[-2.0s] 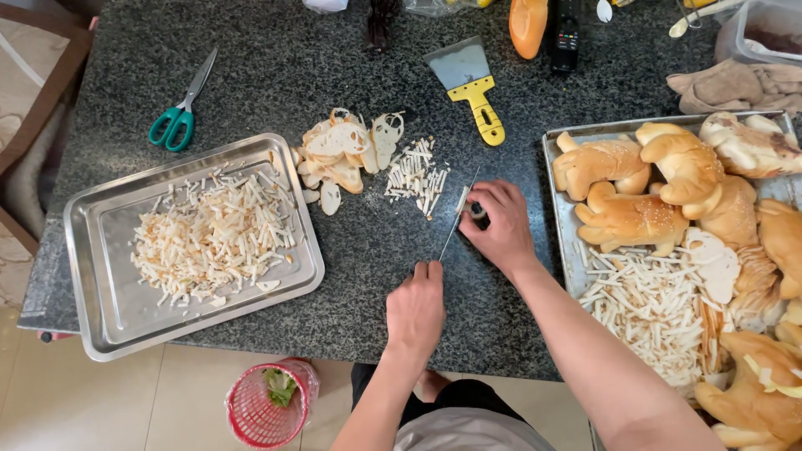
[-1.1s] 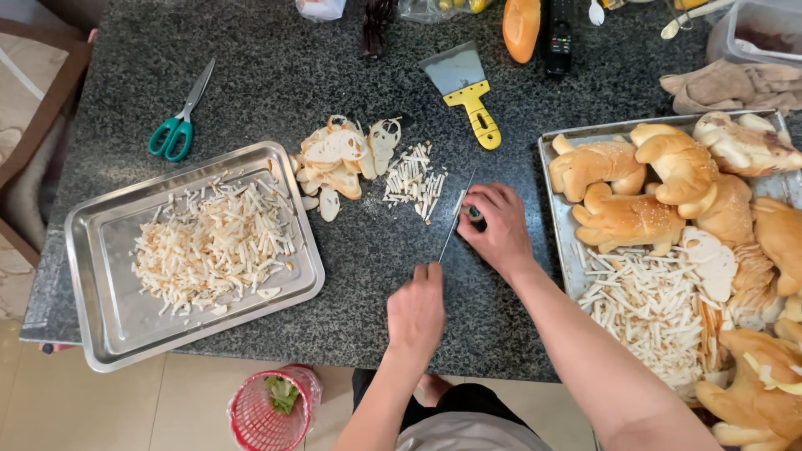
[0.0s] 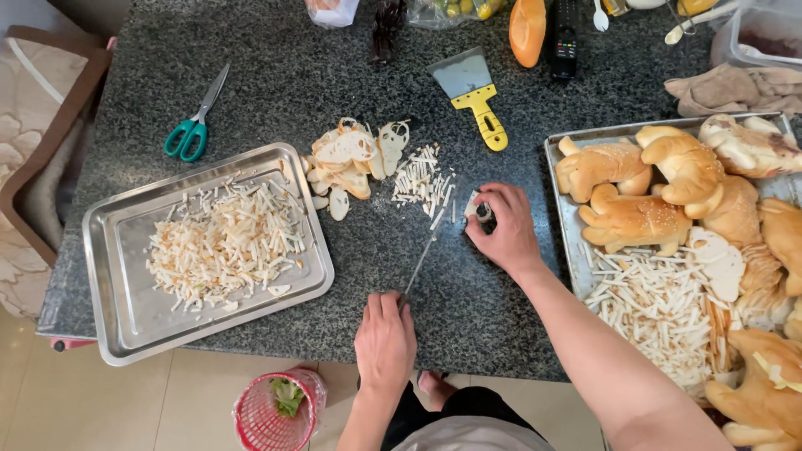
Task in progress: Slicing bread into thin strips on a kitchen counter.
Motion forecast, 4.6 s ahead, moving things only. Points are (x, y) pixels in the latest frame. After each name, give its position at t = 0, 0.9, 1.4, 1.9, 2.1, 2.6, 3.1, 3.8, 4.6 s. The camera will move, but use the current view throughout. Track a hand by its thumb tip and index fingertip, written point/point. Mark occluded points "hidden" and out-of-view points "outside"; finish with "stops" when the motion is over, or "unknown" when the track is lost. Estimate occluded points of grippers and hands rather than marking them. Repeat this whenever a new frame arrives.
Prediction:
long thin knife: (419, 266) (445, 261) (444, 267) (442, 275) (444, 271) (437, 271) (450, 261) (453, 253) (444, 265)
left hand: (405, 310)/(398, 299) (428, 310)/(414, 316) (419, 324)/(410, 331) (418, 337)/(409, 344) (424, 326)/(415, 335) (422, 327)/(413, 336) (431, 320)/(423, 328) (433, 314)/(424, 321) (424, 324)/(414, 332)

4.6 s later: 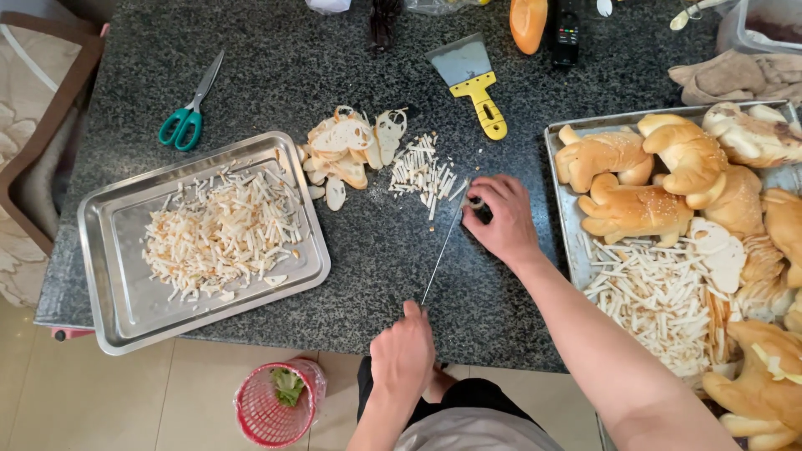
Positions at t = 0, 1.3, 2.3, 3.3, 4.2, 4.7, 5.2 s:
long thin knife: (440, 257) (448, 252) (448, 253) (435, 277) (447, 254) (444, 272) (445, 261)
left hand: (420, 315)/(410, 324) (430, 311)/(420, 320) (430, 312)/(420, 319) (416, 340)/(405, 347) (427, 314)/(417, 319) (423, 332)/(413, 336) (425, 319)/(414, 324)

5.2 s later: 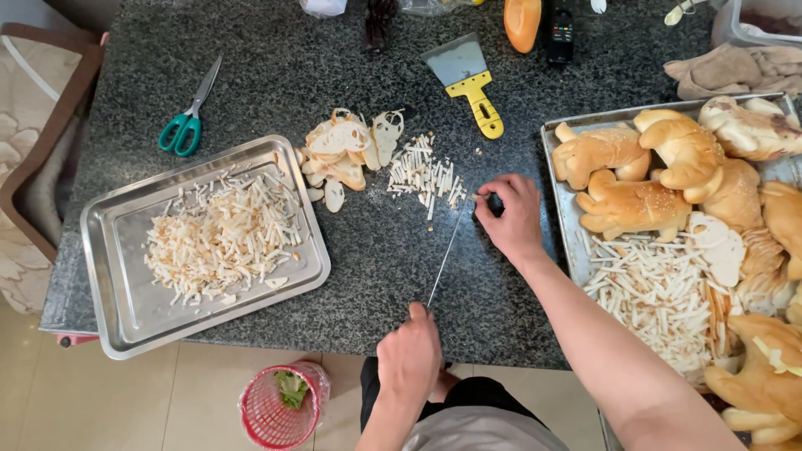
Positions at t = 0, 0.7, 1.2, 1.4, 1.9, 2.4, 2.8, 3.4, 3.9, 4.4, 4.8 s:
long thin knife: (445, 259) (453, 252) (452, 259) (450, 259) (436, 274) (451, 260) (442, 274) (455, 257) (447, 259) (439, 275) (449, 284)
left hand: (426, 318)/(415, 323) (431, 311)/(421, 318) (430, 315)/(421, 324) (429, 316)/(419, 323) (416, 330)/(405, 337) (430, 317)/(419, 323) (419, 335)/(408, 341) (434, 314)/(425, 322) (429, 313)/(419, 323) (420, 338)/(407, 342) (416, 328)/(399, 325)
right hand: (481, 201)/(484, 195) (482, 199)/(483, 195) (484, 202)/(487, 193) (484, 200)/(484, 194) (483, 199)/(484, 196) (485, 200)/(485, 196) (485, 198)/(486, 196) (487, 199)/(487, 194) (490, 197)/(493, 189) (490, 190)/(492, 189) (553, 222)/(560, 214)

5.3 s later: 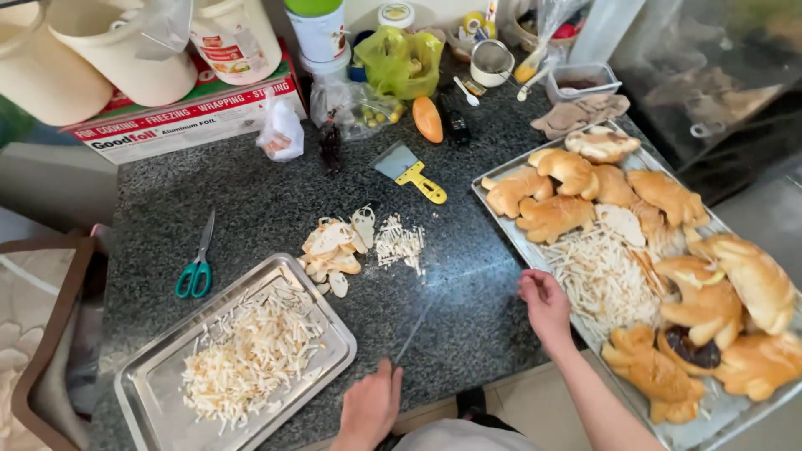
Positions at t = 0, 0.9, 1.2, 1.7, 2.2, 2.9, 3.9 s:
long thin knife: (411, 335) (165, 416) outside (213, 419) (423, 338) (457, 310) (462, 339)
oval bread slice with holes: (331, 238) (283, 270) (268, 280) (352, 277) (490, 272) (487, 258) (491, 258)
left hand: (397, 375)/(385, 370) outside outside outside (442, 389)/(429, 394) (465, 362)/(454, 371) (465, 391)/(455, 399)
right hand: (527, 283)/(524, 276) (328, 257)/(305, 244) (318, 259)/(310, 254) (385, 248)/(375, 239) (485, 285)/(475, 283) (471, 269)/(468, 251) (477, 263)/(476, 252)

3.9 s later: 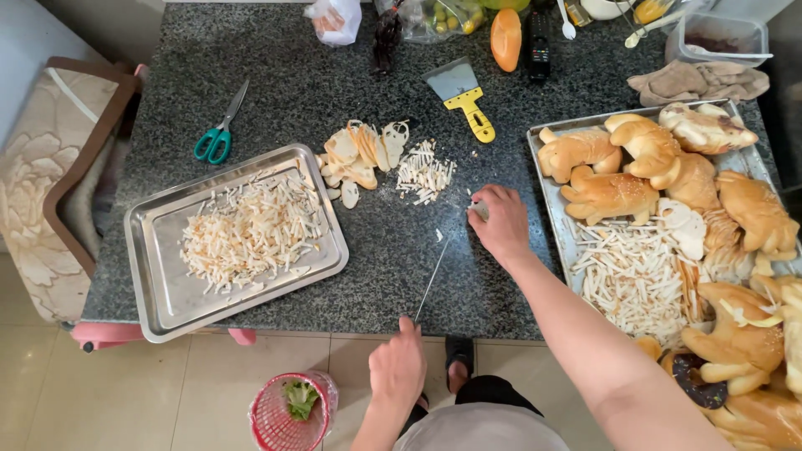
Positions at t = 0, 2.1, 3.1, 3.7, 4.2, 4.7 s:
long thin knife: (430, 283) (395, 256) (440, 226) (444, 229) (428, 253) (445, 224)
oval bread slice with holes: (477, 210) (478, 219) (468, 191) stops
left hand: (415, 331)/(403, 334) (359, 343)/(349, 338) (422, 270)/(412, 271) (425, 276)/(416, 274) (408, 302)/(397, 300) (422, 274)/(414, 271)
right hand: (473, 214)/(476, 202) (479, 227)/(485, 215) (465, 200)/(468, 184) stops

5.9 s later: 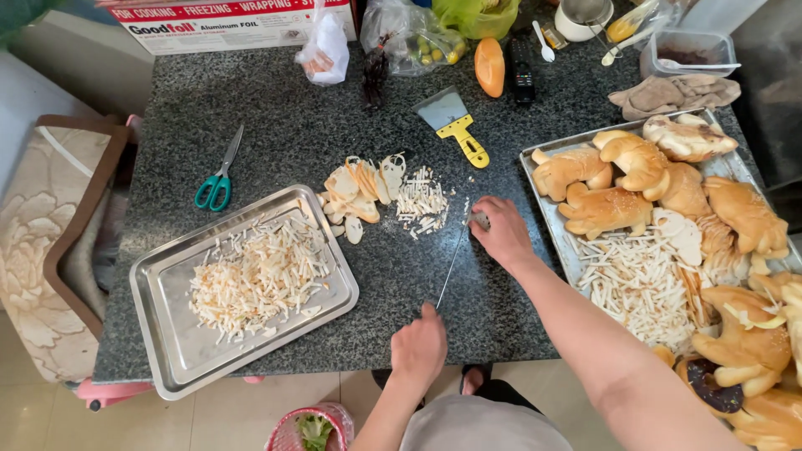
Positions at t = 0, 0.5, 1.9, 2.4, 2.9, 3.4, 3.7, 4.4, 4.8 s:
long thin knife: (449, 272) (442, 258) (441, 288) (437, 268) (458, 245) (359, 146) (269, 169) (455, 237) (459, 243)
left hand: (435, 323)/(425, 323) (425, 313)/(415, 315) (424, 341)/(413, 342) (421, 322)/(412, 320) (444, 299)/(434, 284) (355, 233)/(346, 234) (291, 227)/(285, 236) (442, 286)/(431, 281) (444, 297)/(434, 291)

